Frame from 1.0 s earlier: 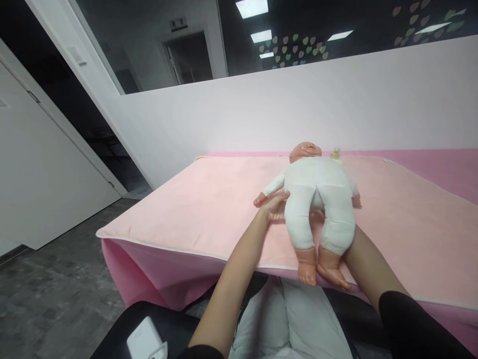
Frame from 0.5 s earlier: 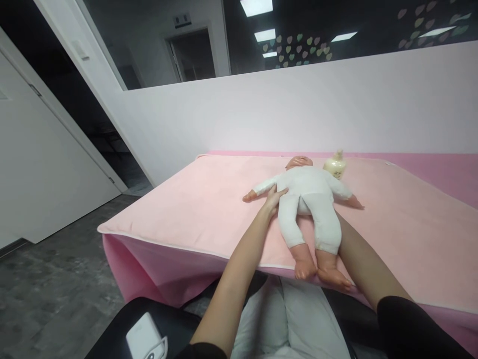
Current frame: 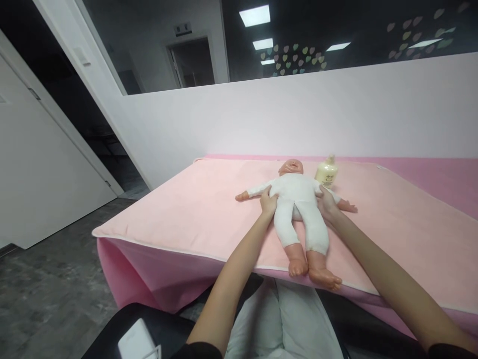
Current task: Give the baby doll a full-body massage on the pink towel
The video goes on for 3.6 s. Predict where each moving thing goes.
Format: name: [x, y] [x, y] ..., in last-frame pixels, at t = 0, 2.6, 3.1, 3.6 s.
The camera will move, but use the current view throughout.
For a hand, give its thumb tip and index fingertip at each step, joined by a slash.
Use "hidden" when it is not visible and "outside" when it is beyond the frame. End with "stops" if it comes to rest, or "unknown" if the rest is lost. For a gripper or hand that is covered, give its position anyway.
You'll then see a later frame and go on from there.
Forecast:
right hand: [316, 184]/[305, 191] [305, 191]/[305, 192] stops

